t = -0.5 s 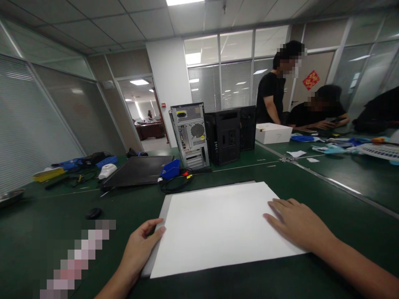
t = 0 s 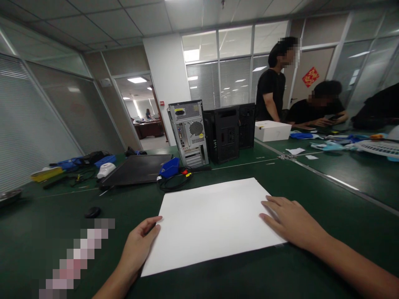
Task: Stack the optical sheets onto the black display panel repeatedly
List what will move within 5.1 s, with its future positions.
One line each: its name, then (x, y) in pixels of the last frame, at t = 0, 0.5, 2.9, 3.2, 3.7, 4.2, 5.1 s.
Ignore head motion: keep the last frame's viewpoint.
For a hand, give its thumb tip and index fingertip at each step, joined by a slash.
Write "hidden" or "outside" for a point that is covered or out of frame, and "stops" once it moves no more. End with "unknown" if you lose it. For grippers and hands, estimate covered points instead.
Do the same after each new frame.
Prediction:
black display panel: hidden hidden hidden hidden (214, 228) (210, 222) (176, 225)
opaque white sheet: (215, 221) (213, 219) (376, 186) (376, 186) (376, 186) (347, 187) (245, 215)
left hand: (162, 224)/(162, 218) (159, 228)/(159, 217) (156, 225)/(155, 214) (161, 223)/(163, 214) (155, 230)/(152, 210) (156, 228)/(155, 211) (158, 227)/(153, 212)
right hand: (264, 216)/(262, 202) (260, 232)/(249, 209) unknown

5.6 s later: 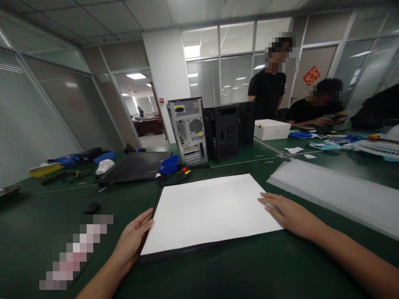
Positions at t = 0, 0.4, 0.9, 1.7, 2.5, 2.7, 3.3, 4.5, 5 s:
frosted translucent sheet: (340, 189) (340, 189) (340, 189) hidden (268, 202) (251, 206) (229, 208) (209, 214) (208, 216)
left hand: (157, 222)/(154, 208) (155, 232)/(154, 208) (158, 228)/(154, 209) stops

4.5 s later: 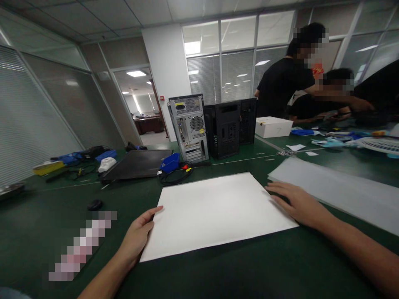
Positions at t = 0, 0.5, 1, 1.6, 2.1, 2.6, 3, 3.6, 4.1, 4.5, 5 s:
frosted translucent sheet: (210, 210) (209, 212) (198, 212) (177, 215) hidden hidden hidden hidden hidden hidden hidden
frosted translucent sheet: (340, 187) (339, 187) (288, 205) (242, 207) (213, 210) (210, 212) stops
glossy clear sheet: hidden hidden (341, 188) (341, 188) (341, 188) (341, 188) (341, 188) (341, 188) (341, 188) (341, 190) (333, 188)
right hand: (275, 200)/(267, 188) (296, 190)/(298, 188) (266, 228)/(253, 218) (267, 205)/(263, 197) (269, 204)/(263, 197) (265, 219)/(255, 209) (270, 240)/(251, 214) (267, 237)/(250, 218) (268, 227)/(253, 209) (297, 191)/(308, 184) (290, 187)/(292, 176)

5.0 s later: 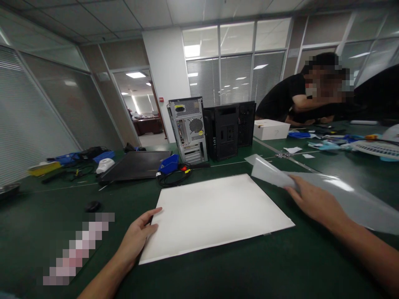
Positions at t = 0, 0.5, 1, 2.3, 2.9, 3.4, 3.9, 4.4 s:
frosted translucent sheet: (209, 213) (197, 215) hidden hidden hidden hidden hidden hidden
glossy clear sheet: (327, 189) (269, 205) (228, 210) (210, 212) (210, 212) (209, 211) (214, 207) (213, 209)
left hand: (160, 224)/(162, 208) (161, 223)/(162, 208) (161, 222)/(163, 208) (157, 218)/(157, 203) (157, 223)/(156, 204) (156, 223)/(153, 206) (162, 221)/(162, 207) (162, 223)/(160, 208)
right hand: (287, 188)/(289, 178) (262, 209)/(260, 190) (269, 199)/(268, 187) (262, 217)/(253, 204) (260, 233)/(244, 219) (256, 239)/(242, 233) (267, 230)/(253, 224) (259, 228)/(250, 223)

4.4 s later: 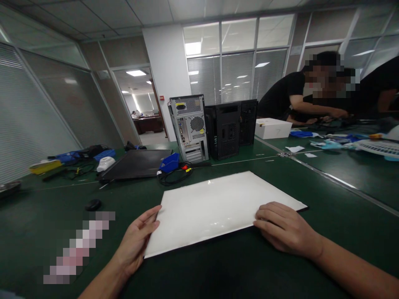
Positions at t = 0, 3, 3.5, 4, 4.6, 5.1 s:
black display panel: hidden (220, 224) (209, 216) (209, 213) (201, 216) (187, 235)
glossy clear sheet: (215, 209) (334, 189) (334, 189) (335, 185) (263, 203) (227, 204)
right hand: (262, 228)/(253, 223) (265, 258)/(244, 243) (281, 191)/(280, 178) (294, 188)/(295, 184) (265, 208)/(261, 200) (263, 211)/(257, 202)

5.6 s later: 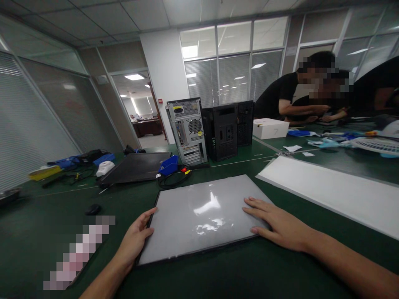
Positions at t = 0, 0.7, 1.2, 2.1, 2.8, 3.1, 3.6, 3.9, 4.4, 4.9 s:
frosted translucent sheet: hidden hidden (334, 187) (334, 187) (334, 187) (334, 187) (334, 187) (334, 187) (341, 189) (273, 206)
frosted translucent sheet: (330, 186) (336, 187) (283, 199) (239, 210) (225, 212) (216, 213) (208, 215) (207, 216) (206, 216) (191, 218)
right hand: (258, 231)/(245, 208) (293, 189)/(294, 188) (260, 218)/(250, 211) (258, 212)/(257, 199) (266, 204)/(268, 200) (259, 210)/(258, 203) (258, 213)/(253, 201) (283, 194)/(284, 182) (297, 188)/(296, 186) (258, 223)/(247, 215)

